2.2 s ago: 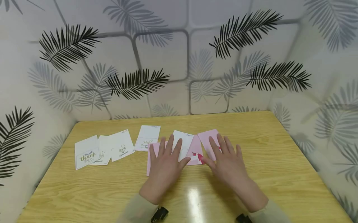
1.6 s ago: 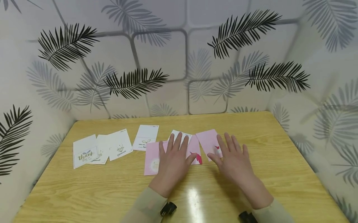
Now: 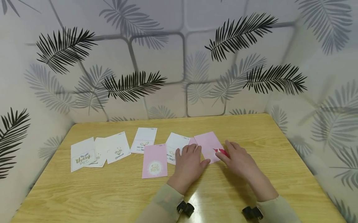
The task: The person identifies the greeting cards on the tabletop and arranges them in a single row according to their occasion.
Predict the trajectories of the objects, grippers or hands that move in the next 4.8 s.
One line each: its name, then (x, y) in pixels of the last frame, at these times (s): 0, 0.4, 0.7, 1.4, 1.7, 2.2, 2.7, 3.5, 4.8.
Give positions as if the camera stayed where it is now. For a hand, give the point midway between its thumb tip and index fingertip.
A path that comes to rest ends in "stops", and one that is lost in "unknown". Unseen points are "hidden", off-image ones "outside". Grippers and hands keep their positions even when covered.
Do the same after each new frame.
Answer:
pink unicorn greeting card: (210, 147) (210, 147) (210, 147) (210, 147) (211, 147) (211, 146) (212, 144) (221, 134) (237, 135)
left hand: (203, 150) (203, 152) (203, 153) (203, 153) (203, 153) (203, 153) (204, 151) (212, 141) (229, 144)
right hand: (218, 144) (218, 151) (218, 150) (219, 151) (219, 151) (221, 147) (223, 144) (230, 138) (248, 139)

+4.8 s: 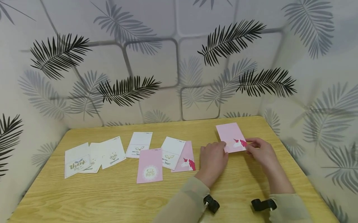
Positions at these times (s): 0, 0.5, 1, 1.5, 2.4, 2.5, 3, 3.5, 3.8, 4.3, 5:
left hand: (223, 146) (226, 148) (228, 147) (228, 146) (229, 148) (229, 148) (229, 148) (228, 146) (222, 142) (206, 141) (181, 144)
right hand: (243, 141) (244, 141) (246, 141) (246, 141) (245, 142) (245, 142) (243, 142) (244, 142) (244, 140) (235, 139) (213, 142)

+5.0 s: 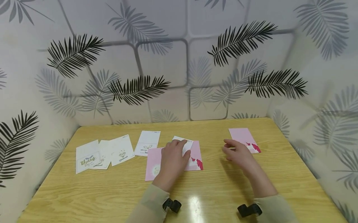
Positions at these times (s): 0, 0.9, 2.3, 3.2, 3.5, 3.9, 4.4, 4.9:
pink unicorn greeting card: (194, 155) (194, 155) (193, 156) (199, 148) (200, 146) (207, 142) (217, 140) (221, 140)
left hand: (189, 143) (183, 152) (183, 154) (183, 149) (189, 147) (196, 144) (206, 143) (213, 142)
right hand: (221, 142) (204, 148) (200, 151) (207, 146) (209, 144) (216, 142) (225, 141) (230, 143)

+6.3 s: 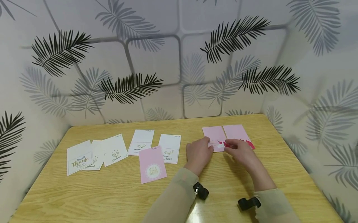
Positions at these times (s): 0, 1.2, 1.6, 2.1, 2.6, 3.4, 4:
left hand: (209, 141) (209, 142) (209, 141) (209, 141) (202, 139) (171, 140) (153, 146)
right hand: (222, 142) (222, 143) (222, 143) (225, 140) (223, 138) (202, 142) (186, 147)

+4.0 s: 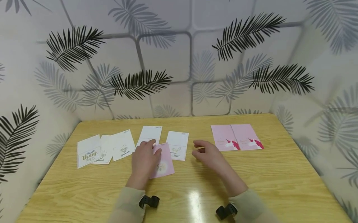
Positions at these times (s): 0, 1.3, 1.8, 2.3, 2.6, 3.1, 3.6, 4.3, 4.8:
pink greeting card with white circle: (161, 160) (161, 160) (160, 161) (159, 161) (159, 161) (164, 153) (178, 145) (198, 137) (204, 135)
left hand: (161, 143) (154, 150) (154, 150) (154, 150) (154, 150) (156, 145) (169, 144) (187, 136) (194, 135)
right hand: (194, 145) (172, 154) (173, 152) (171, 150) (170, 154) (175, 148) (188, 141) (207, 134) (213, 133)

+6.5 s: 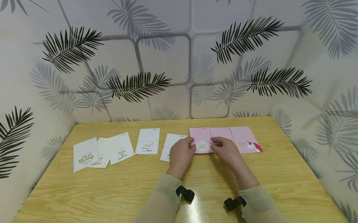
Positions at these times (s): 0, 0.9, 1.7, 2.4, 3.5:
left hand: (194, 140) (194, 141) (194, 142) (194, 142) (163, 141)
right hand: (209, 140) (207, 142) (207, 142) (207, 142) (196, 142)

